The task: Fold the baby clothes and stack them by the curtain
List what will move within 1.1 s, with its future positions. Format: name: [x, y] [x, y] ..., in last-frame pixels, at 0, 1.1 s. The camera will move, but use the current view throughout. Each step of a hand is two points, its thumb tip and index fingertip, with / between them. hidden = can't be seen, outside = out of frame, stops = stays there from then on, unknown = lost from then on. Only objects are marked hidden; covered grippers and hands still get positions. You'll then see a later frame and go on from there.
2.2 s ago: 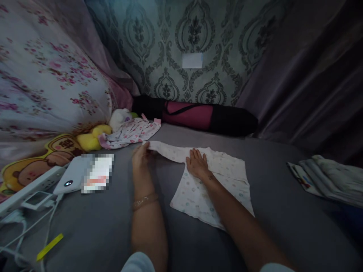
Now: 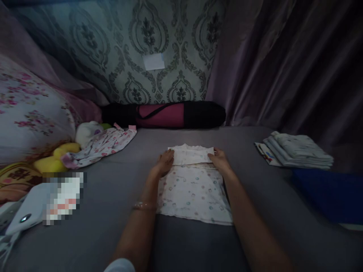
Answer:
left hand: [172, 159]/[174, 152] [183, 158]/[180, 152]

